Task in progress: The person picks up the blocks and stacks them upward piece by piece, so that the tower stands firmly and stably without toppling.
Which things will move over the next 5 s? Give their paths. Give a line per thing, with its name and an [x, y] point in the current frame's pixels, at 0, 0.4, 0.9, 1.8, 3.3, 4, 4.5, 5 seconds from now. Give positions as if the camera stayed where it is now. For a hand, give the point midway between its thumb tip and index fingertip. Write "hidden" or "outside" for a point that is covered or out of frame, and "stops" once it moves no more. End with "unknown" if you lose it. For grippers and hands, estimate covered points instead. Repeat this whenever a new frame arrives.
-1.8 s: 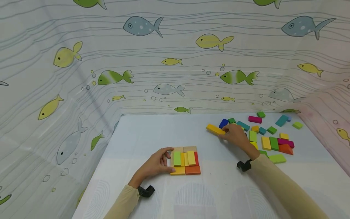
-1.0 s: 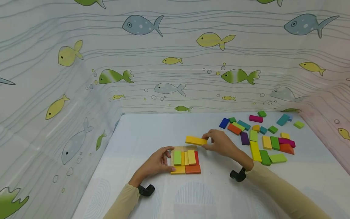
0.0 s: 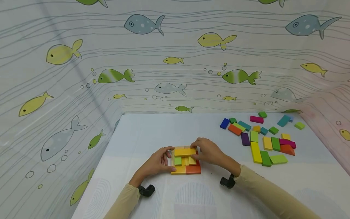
long bright yellow block: [256, 153] [256, 153] [257, 153] [249, 152] [191, 159] [185, 160] stops
right hand: [187, 154] [202, 148] [245, 152] [252, 161] [195, 161] [188, 162] [189, 157] [225, 131]

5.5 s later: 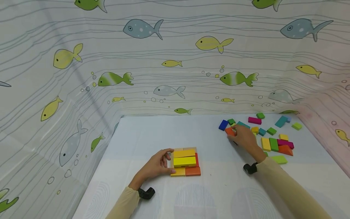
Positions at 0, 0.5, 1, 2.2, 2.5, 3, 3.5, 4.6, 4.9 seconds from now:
orange rectangular block: [231, 132] [228, 136] [219, 138] [183, 155] stops
purple block: [239, 139] [239, 139] [239, 139] [239, 139] [239, 139] [239, 139] [238, 139] [231, 138] [222, 139]
right hand: [227, 133] [223, 137] [215, 140] [178, 159] [176, 160] [190, 146] [231, 139] [230, 139] [221, 141]

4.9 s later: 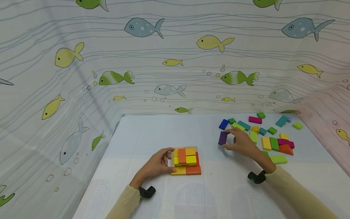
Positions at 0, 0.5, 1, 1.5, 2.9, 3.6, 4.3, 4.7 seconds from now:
purple block: [223, 138] [207, 144] [193, 152] [189, 155] stops
dark blue block: [224, 124] [224, 124] [224, 124] [224, 124] [225, 126] [224, 128] [211, 131] [201, 137]
right hand: [221, 140] [205, 147] [191, 154] [186, 157] [221, 131] [225, 131] [212, 135] [202, 140]

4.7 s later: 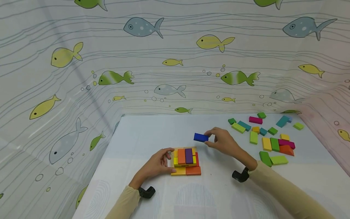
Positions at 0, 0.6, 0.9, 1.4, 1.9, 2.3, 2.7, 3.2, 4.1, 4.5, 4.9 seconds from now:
dark blue block: [201, 137] [188, 148] [185, 151] stops
light green block: [238, 128] [238, 128] [238, 128] [238, 128] [236, 126] [237, 128] [237, 130] [224, 130] [197, 149] [189, 157] [186, 157]
right hand: [202, 141] [188, 151] [185, 153] [195, 141] [233, 128] [239, 132] [238, 133] [225, 133] [199, 152] [190, 159] [187, 161]

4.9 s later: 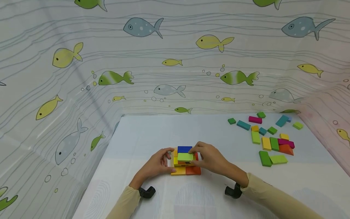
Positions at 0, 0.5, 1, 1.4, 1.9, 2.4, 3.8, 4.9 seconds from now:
teal rectangular block: [244, 125] [244, 125] [244, 125] [244, 125] [242, 124] [242, 126] [200, 137] [184, 148]
right hand: [187, 160] [184, 156] [184, 153] [210, 133] [238, 125] [242, 129] [199, 140] [184, 150]

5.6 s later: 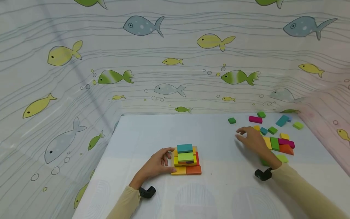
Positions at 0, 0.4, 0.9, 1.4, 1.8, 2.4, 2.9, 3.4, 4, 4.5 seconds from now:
light green block: [258, 138] [258, 137] [255, 138] [253, 141] [250, 141] [232, 138] [210, 145] [194, 153] [187, 157] [187, 156]
right hand: [234, 135] [253, 139] [254, 141] [254, 146] [251, 146] [233, 141] [211, 148] [195, 156] [188, 159] [189, 156]

